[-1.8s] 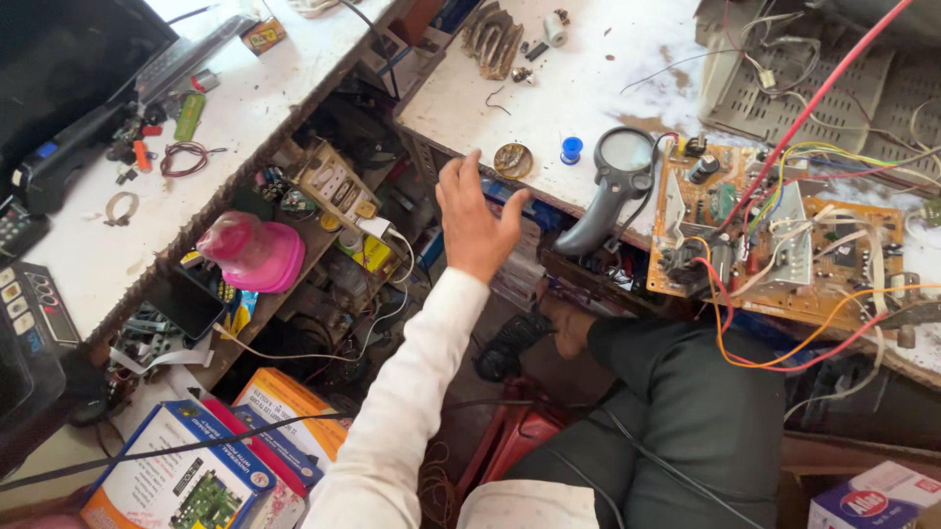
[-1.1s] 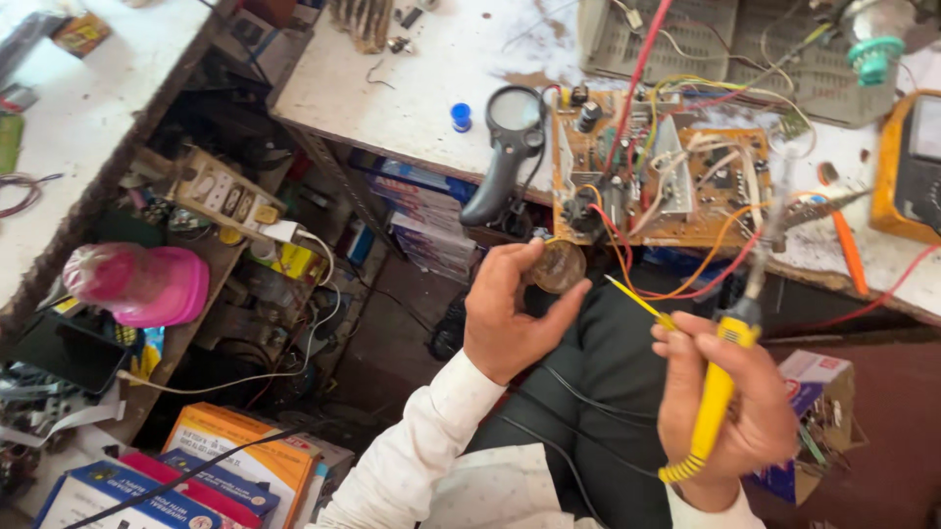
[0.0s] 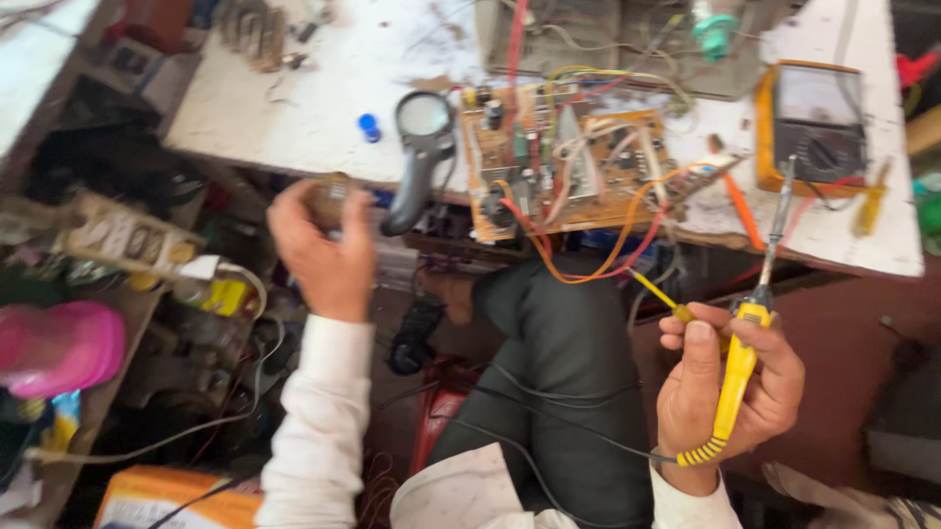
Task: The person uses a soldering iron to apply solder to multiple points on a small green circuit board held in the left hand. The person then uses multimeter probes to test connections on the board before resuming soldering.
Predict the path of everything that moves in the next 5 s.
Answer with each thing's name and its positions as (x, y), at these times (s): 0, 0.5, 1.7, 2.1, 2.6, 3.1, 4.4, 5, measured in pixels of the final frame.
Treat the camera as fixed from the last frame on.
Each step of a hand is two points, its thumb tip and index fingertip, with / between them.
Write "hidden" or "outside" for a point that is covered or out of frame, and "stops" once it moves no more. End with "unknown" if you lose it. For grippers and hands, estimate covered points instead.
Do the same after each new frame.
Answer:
small round flux tin: (332, 200) (328, 151) stops
yellow soldering iron: (750, 323) (851, 340) (759, 258) (738, 245) (752, 244) (744, 245) (751, 246) (743, 249)
thin yellow screwdriver: (673, 306) (778, 306) (705, 239) (687, 232) (699, 229) stops
small green circuit board: (700, 179) (700, 179) (680, 173) stops
left hand: (360, 198)/(318, 187) (435, 190)/(421, 183) (646, 216)/(641, 159) stops
right hand: (702, 325)/(738, 325) (800, 333)/(838, 336) (721, 257)/(749, 248) (702, 247)/(726, 240) (713, 244)/(737, 237) (710, 245)/(733, 237) (712, 241)/(739, 246) (703, 245)/(733, 249)

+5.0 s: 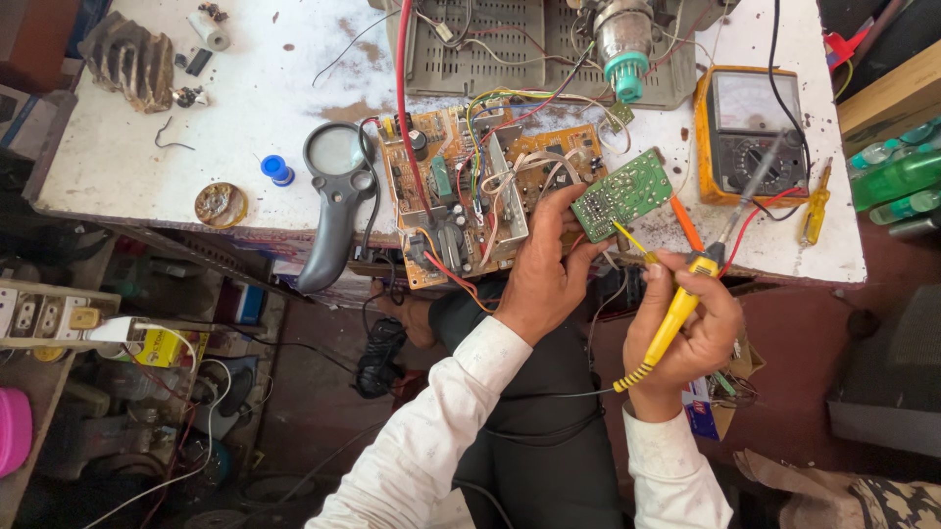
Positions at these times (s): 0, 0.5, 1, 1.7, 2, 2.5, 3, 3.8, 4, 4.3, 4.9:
yellow soldering iron: (698, 275) (690, 280) (689, 276) (705, 277) (712, 269) (726, 260) (858, 315) (851, 298) (864, 315) (774, 271) (808, 316)
thin yellow screwdriver: (645, 253) (637, 258) (636, 258) (646, 264) (652, 258) (665, 250) (800, 273) (796, 268) (796, 278) (703, 249) (747, 275)
small green circuit board: (622, 194) (621, 195) (621, 195) (620, 196) (618, 196) (621, 195) (620, 194) (620, 199) (620, 199) (617, 201) (604, 205)
right hand: (657, 270)/(688, 276) (649, 277)/(679, 280) (646, 277)/(676, 281) (664, 274)/(693, 279) (671, 266)/(698, 270) (683, 258)/(706, 264) (825, 294)/(857, 307) (810, 285)/(841, 291) (808, 300)/(856, 311) (718, 267)/(760, 273) (756, 289)/(799, 299)

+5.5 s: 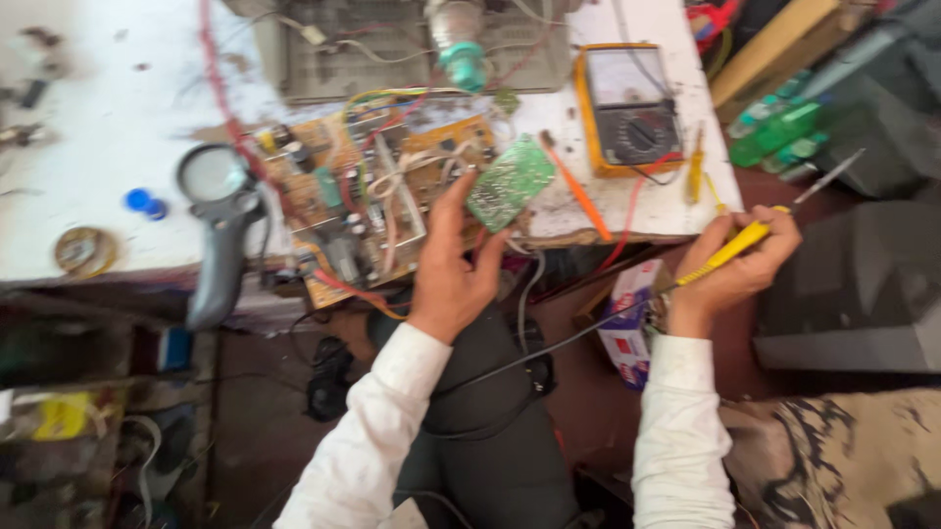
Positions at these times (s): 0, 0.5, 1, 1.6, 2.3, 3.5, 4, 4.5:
yellow soldering iron: (765, 225) (711, 286) (602, 325) (577, 327) stops
thin yellow screwdriver: (720, 207) (698, 204) stops
right hand: (742, 207)/(767, 200) (744, 303)/(739, 268) (605, 339)/(610, 324) (582, 339)/(586, 322) (583, 339)/(587, 323) (581, 343)/(584, 327) (583, 345)/(586, 329) (579, 343)/(582, 321)

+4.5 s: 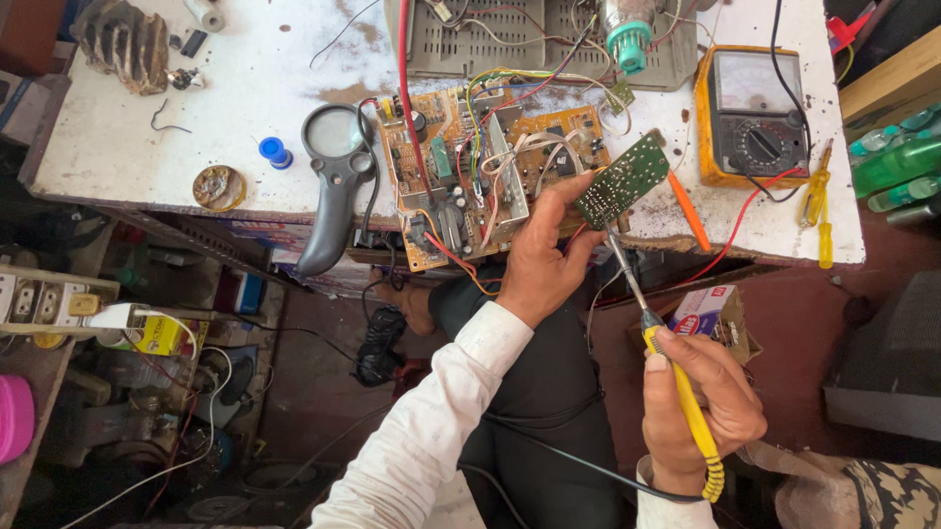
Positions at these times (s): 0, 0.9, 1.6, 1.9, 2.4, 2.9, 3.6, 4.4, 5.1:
right hand: (660, 354)/(670, 333) (659, 354)/(669, 333) (660, 358)/(669, 335) (657, 357)/(666, 334) (681, 363)/(688, 345) (682, 360)/(687, 344) stops

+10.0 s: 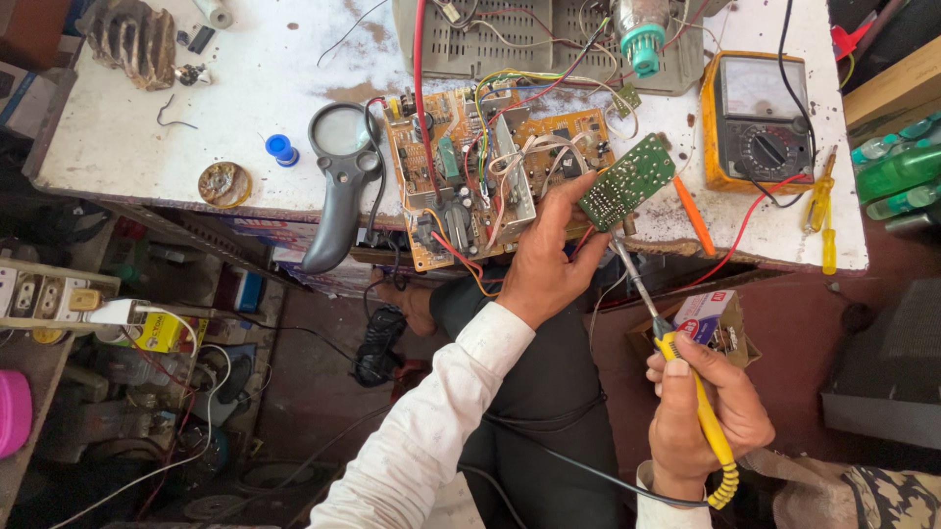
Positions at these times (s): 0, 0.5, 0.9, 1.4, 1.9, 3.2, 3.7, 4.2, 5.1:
yellow soldering iron: (669, 345) (668, 346) (680, 348) (697, 344) (687, 338) (693, 338) stops
right hand: (681, 360)/(686, 343) (681, 361)/(683, 348) (692, 364)/(694, 350) (710, 361)/(708, 346) (703, 354)/(698, 340) (704, 351)/(705, 338) (706, 354)/(710, 338) (702, 347)/(709, 328) (706, 353)/(707, 338)

